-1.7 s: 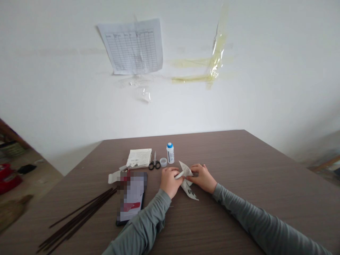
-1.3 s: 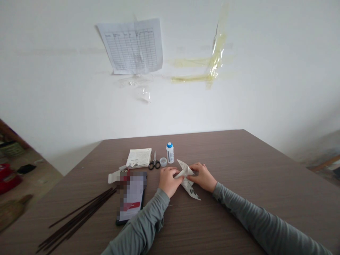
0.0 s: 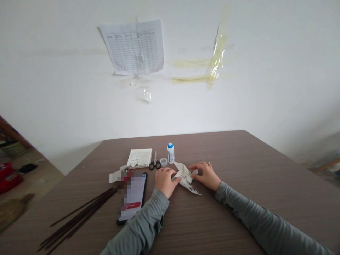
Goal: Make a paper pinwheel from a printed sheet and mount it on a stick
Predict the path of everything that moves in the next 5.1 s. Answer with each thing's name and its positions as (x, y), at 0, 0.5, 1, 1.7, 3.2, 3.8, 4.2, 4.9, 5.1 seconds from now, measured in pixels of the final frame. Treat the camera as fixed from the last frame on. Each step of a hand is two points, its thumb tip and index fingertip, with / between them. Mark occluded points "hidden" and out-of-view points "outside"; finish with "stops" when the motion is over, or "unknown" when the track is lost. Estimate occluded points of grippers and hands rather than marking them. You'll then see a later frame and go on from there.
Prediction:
thin brown stick: hidden hidden hidden hidden (137, 178) (166, 175) (166, 178) stops
left hand: (178, 178)/(177, 177) (180, 192)/(178, 178) (179, 192)/(178, 178) (150, 185)/(155, 182) (133, 180)/(138, 180) (164, 178)/(167, 177) (162, 179)/(165, 180) (164, 181)/(168, 184) (164, 182)/(167, 184)
right hand: (190, 176)/(187, 170) (191, 173)/(188, 169) (200, 176)/(194, 167) (199, 176)/(194, 169) (199, 176)/(194, 170) (200, 176)/(194, 169) (200, 174)/(194, 169) (187, 176)/(183, 167) (184, 178)/(179, 170)

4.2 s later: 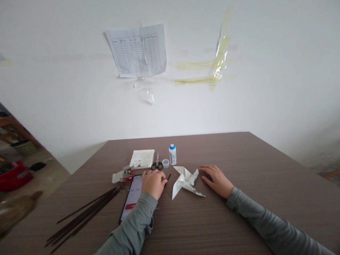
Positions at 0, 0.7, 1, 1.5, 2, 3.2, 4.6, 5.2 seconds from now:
paper pinwheel: (186, 181) (186, 181) (185, 180) (193, 180) (196, 181) (192, 183) stops
thin brown stick: (167, 179) (170, 180) (169, 181) (169, 181) (173, 179) (181, 181) stops
left hand: (163, 181)/(166, 181) (165, 183)/(169, 186) (166, 184)/(169, 185) (163, 186)/(168, 189) (165, 183)/(170, 184) (173, 182)/(179, 184) (173, 181)/(179, 182) (173, 182)/(181, 180)
right hand: (202, 176)/(196, 171) (189, 178)/(184, 168) (185, 180)/(181, 171) (193, 176)/(190, 176) (195, 175)/(197, 177) (195, 176)/(192, 177) (194, 176)/(189, 173) (193, 175)/(190, 172)

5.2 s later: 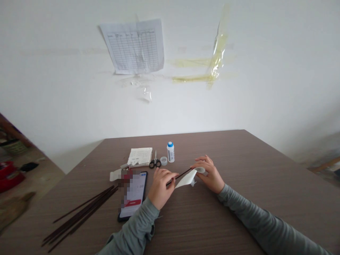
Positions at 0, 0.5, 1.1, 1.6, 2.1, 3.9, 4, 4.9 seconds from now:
thin brown stick: (178, 177) (178, 181) stops
left hand: (172, 178)/(179, 176) (171, 182)/(175, 185) (172, 183)/(175, 184) (173, 184)/(176, 185) (173, 185)/(176, 185) (175, 185)/(177, 185) (175, 185)/(177, 185) (174, 185)/(176, 181)
right hand: (192, 171)/(188, 169) (193, 175)/(192, 175) (192, 179)/(190, 180) stops

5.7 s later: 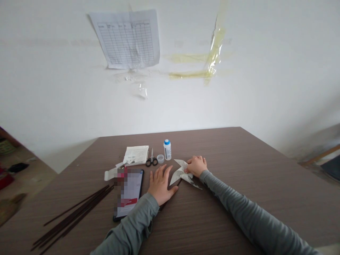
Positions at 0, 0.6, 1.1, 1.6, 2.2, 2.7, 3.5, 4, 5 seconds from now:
paper pinwheel: (184, 173) (184, 173) (184, 173) (185, 169) (190, 159) (187, 154) (190, 148) (197, 147) (201, 149)
thin brown stick: (178, 184) (178, 184) (178, 184) (178, 180) (179, 176) (179, 170) (185, 165) (199, 168) (207, 161)
left hand: (174, 188)/(173, 168) (175, 188)/(173, 168) (173, 188)/(172, 168) (173, 183)/(169, 165) (169, 182)/(170, 184) (169, 180)/(170, 182) (177, 179)/(178, 181) (177, 180)/(177, 177) (181, 191)/(182, 177)
right hand: (185, 172)/(184, 170) (184, 171)/(182, 170) (184, 171)/(183, 169) (186, 167)/(189, 168) (190, 159)/(192, 161) (193, 154)/(195, 153) (184, 168)/(184, 168) (197, 163)/(197, 165) (207, 162)/(204, 164)

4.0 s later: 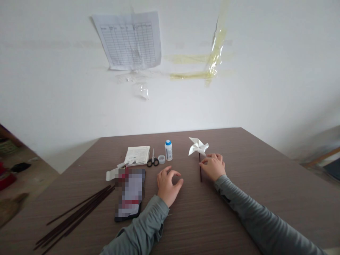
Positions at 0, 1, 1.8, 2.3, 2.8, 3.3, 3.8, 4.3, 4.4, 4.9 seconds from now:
paper pinwheel: (199, 147) (202, 149) (225, 148) (225, 148) (229, 147) stops
thin brown stick: (200, 168) (209, 162) (234, 160) (234, 160) (238, 159) (242, 163) stops
bundle of brown sticks: (80, 215) (80, 215) (80, 215) (80, 215) (80, 215) (80, 215) (80, 212) (90, 201) (92, 198) (93, 200)
left hand: (179, 181)/(179, 177) (182, 191)/(183, 178) (181, 192)/(182, 177) (181, 192)/(182, 176) (181, 192)/(181, 176) (174, 187)/(177, 177) (97, 196)/(100, 197) (107, 185)/(110, 183) (108, 183)/(110, 181) (124, 161)/(128, 158)
right hand: (199, 163)/(198, 165) (208, 163)/(205, 164) (235, 160)/(230, 164) (236, 160)/(230, 162) (239, 158)/(234, 158) (204, 172)/(199, 169) stops

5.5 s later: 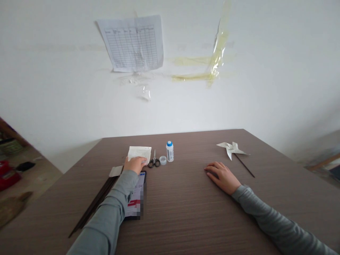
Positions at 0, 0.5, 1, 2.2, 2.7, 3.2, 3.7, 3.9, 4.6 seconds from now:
square printed paper sheet: (139, 154) (139, 154) (143, 153) (167, 178) (176, 182) (179, 183) stops
left hand: (145, 164)/(148, 162) (142, 162)/(145, 164) (142, 159)/(143, 162) (173, 190)/(176, 194) (176, 191)/(178, 178) (179, 194)/(179, 175) (174, 192)/(170, 174) (173, 189)/(173, 172) (177, 189)/(179, 174)
right hand: (207, 172)/(202, 171) (207, 173)/(203, 171) (207, 173)/(203, 171) (207, 173)/(203, 171) (202, 174)/(195, 168) (185, 190)/(177, 176) (189, 188)/(188, 171) (191, 179)/(187, 170) (187, 188)/(177, 176)

